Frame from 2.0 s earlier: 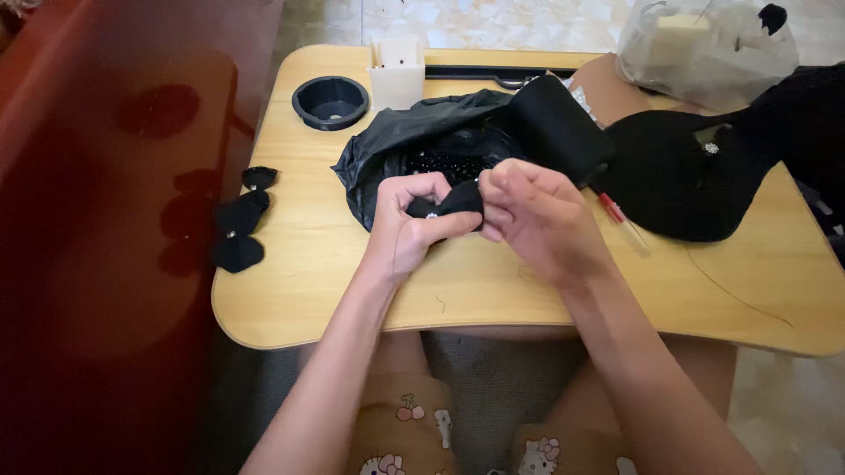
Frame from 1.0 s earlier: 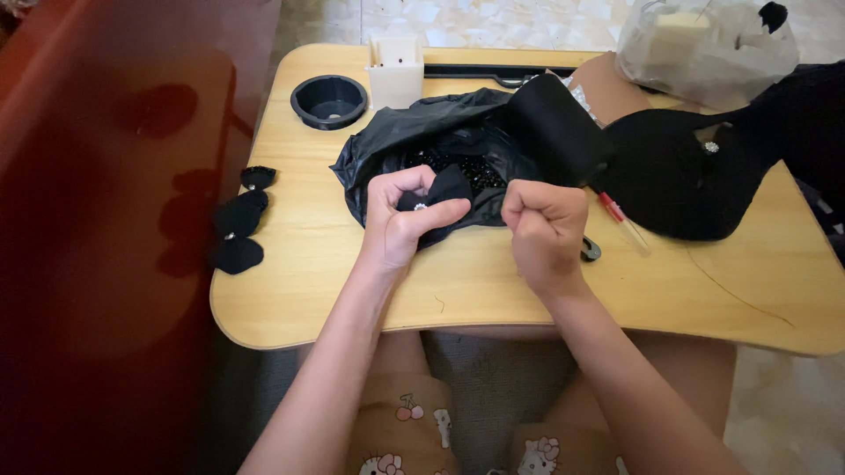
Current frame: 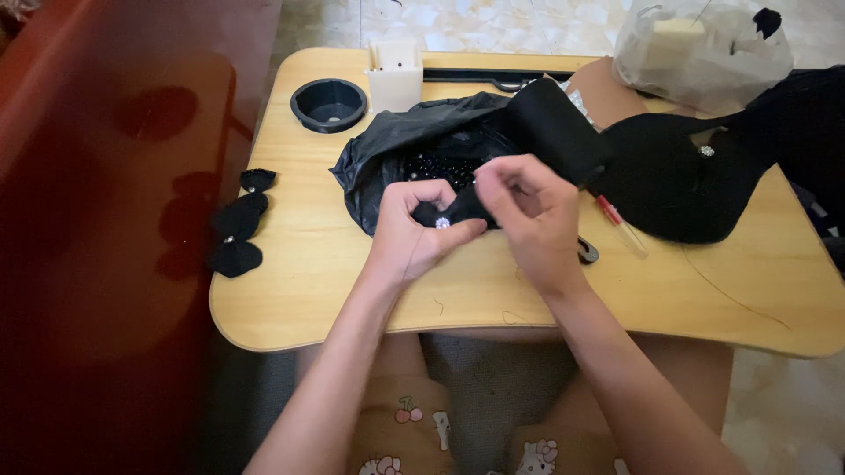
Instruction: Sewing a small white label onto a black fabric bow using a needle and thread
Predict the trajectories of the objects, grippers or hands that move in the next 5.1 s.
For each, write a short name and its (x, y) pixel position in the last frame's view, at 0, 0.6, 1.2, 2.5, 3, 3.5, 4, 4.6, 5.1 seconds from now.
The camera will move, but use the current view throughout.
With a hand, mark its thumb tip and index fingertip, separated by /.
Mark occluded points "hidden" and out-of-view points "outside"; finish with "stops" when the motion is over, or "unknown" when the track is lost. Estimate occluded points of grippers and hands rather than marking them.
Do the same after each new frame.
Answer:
black fabric bow with rhinestone: (449, 212) (455, 217) (448, 218) (444, 217) (450, 211) (443, 212) (445, 207) (441, 193) (446, 197)
left hand: (478, 226)/(461, 228) (482, 234)/(461, 234) (482, 231)/(461, 233) (480, 227)/(459, 230) (478, 224)/(457, 227) (474, 220)/(455, 227) (470, 217)/(454, 229) (459, 198)/(448, 222) (456, 198)/(444, 227)
right hand: (474, 177)/(475, 174) (496, 169)/(489, 191) (470, 188)/(471, 206) (462, 195)/(465, 205) (503, 165)/(493, 210) (466, 186)/(464, 214) (487, 173)/(493, 221) (464, 187)/(471, 236) (513, 163)/(500, 222)

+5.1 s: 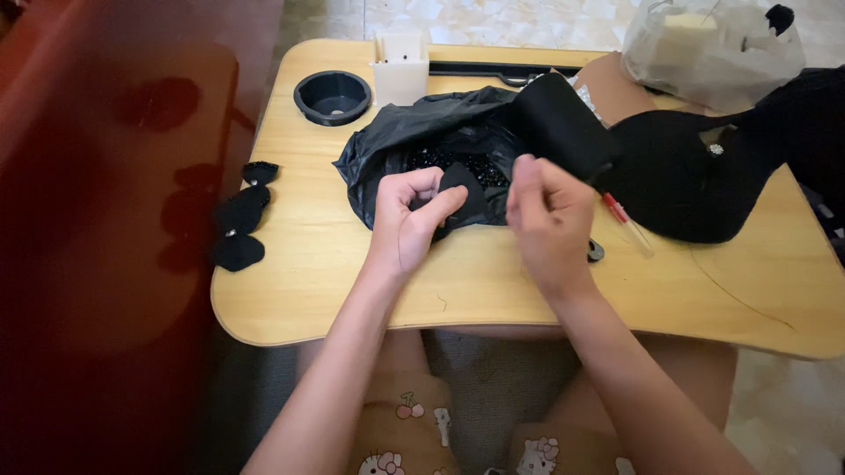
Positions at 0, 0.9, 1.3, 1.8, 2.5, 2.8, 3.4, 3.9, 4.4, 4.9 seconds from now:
black fabric bow with rhinestone: (453, 191) (454, 187) (450, 183) (457, 189) (460, 193) (461, 193) (468, 197) (467, 206) (471, 208) (468, 214)
left hand: (463, 193)/(451, 222) (464, 193)/(452, 218) (466, 195)/(452, 218) (462, 194)/(452, 219) (461, 192)/(450, 218) (468, 198)/(456, 220) (470, 199)/(462, 217) (472, 208)/(462, 224) stops
right hand: (522, 158)/(508, 218) (520, 164)/(500, 206) (465, 188)/(462, 220) (479, 188)/(499, 226) (513, 158)/(511, 151) (471, 194)/(481, 225) (484, 182)/(516, 231) (466, 180)/(473, 209) (481, 180)/(500, 227) (474, 190)/(473, 204)

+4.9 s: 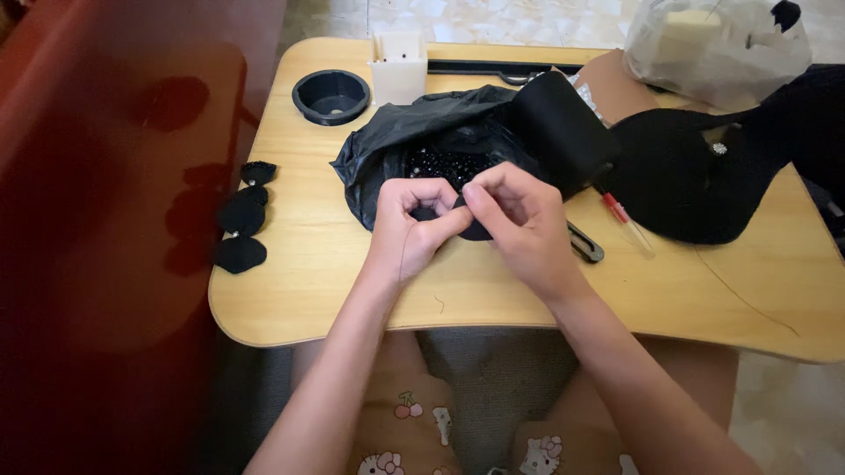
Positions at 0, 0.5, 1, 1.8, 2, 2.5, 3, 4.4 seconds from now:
black fabric bow with rhinestone: (465, 215) (464, 216) (469, 214) (468, 215) (469, 216) (465, 223) (466, 233) (451, 213)
left hand: (469, 213)/(463, 225) (471, 219)/(463, 233) (470, 218)/(463, 229) (467, 220)/(459, 233) (469, 222)/(460, 233) (475, 225)/(462, 236) (476, 204)/(461, 237) (455, 175)/(441, 226)
right hand: (471, 190)/(469, 205) (485, 178)/(480, 221) (509, 175)/(493, 205) (513, 171)/(492, 187) (491, 176)/(472, 181) (480, 188)/(476, 201) (485, 191)/(481, 205) (461, 211)/(468, 219)

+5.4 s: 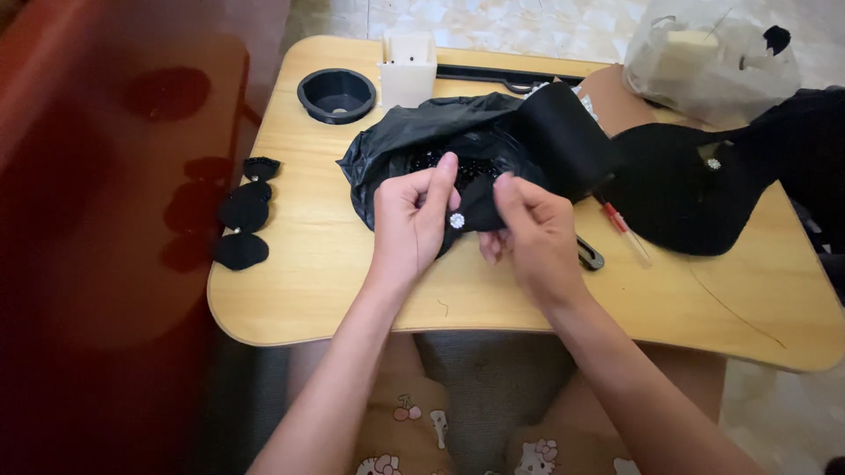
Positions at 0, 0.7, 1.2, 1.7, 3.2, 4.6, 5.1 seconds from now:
black fabric bow with rhinestone: (465, 214) (464, 210) (466, 211) (464, 209) (497, 212) (529, 191) (545, 190)
left hand: (450, 161)/(457, 214) (444, 158)/(455, 209) (446, 159)/(456, 210) (445, 157)/(454, 209) (463, 168)/(456, 233) (488, 198)/(485, 225) (456, 175)/(440, 154)
right hand: (503, 177)/(491, 219) (489, 194)/(494, 200) (508, 185)/(501, 210) (466, 206)/(469, 210) (539, 177)/(520, 203) (583, 170)/(556, 194) (598, 172)/(575, 190)

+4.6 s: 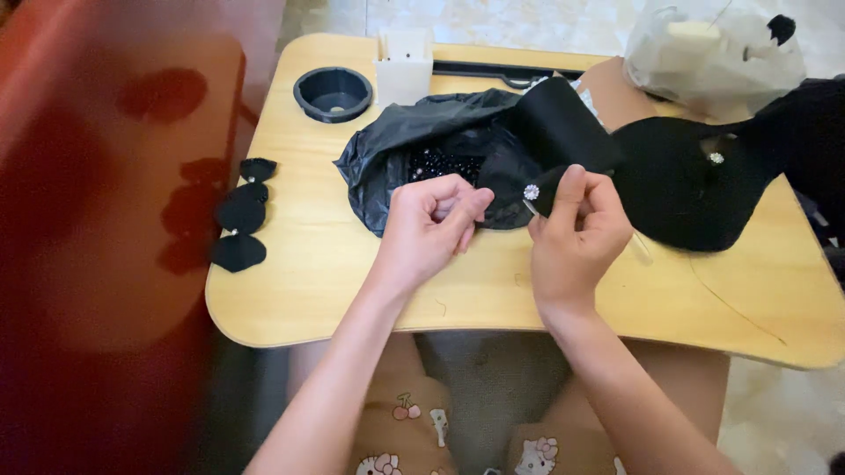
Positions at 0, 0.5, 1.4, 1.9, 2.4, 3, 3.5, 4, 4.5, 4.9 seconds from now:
black fabric bow with rhinestone: (528, 189) (545, 187) (523, 196) (522, 195) (520, 196) (527, 188) (513, 193) (519, 192) (521, 204) (551, 185)
left hand: (486, 195)/(483, 223) (454, 172)/(438, 151) (489, 213)/(487, 218) (485, 201)/(478, 228) (474, 197)/(483, 225) (448, 174)/(464, 175) (472, 191)/(480, 200) (473, 193)/(471, 192) (486, 213)/(493, 217) (424, 161)/(431, 166)
right hand: (583, 167)/(556, 191) (599, 169)/(576, 187) (579, 170)/(553, 191) (576, 168)/(550, 190) (572, 173)/(547, 194) (582, 170)/(554, 190) (571, 168)/(544, 193) (571, 168)/(542, 190) (565, 167)/(541, 190) (603, 163)/(575, 184)

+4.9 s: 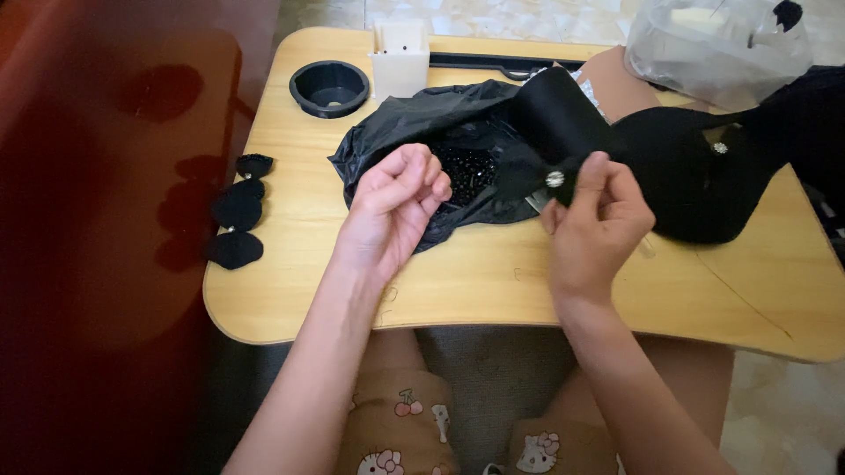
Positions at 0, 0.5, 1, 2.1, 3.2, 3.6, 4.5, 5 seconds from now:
black fabric bow with rhinestone: (549, 179) (516, 189) (510, 196) (493, 201) (497, 196) (500, 194) (505, 200) (517, 191)
left hand: (419, 157)/(427, 162) (452, 167)/(471, 158) (464, 187)/(461, 189) (452, 189)/(462, 192) (436, 164)/(457, 165) (460, 180)/(460, 170) (445, 167)/(458, 171) (464, 170)/(475, 165)
right hand: (602, 157)/(573, 178) (573, 160)/(546, 183) (557, 166)/(534, 189) (544, 167)/(523, 194) (549, 163)/(523, 191) (550, 160)/(527, 188) (498, 195)/(504, 201) (515, 184)/(517, 186)

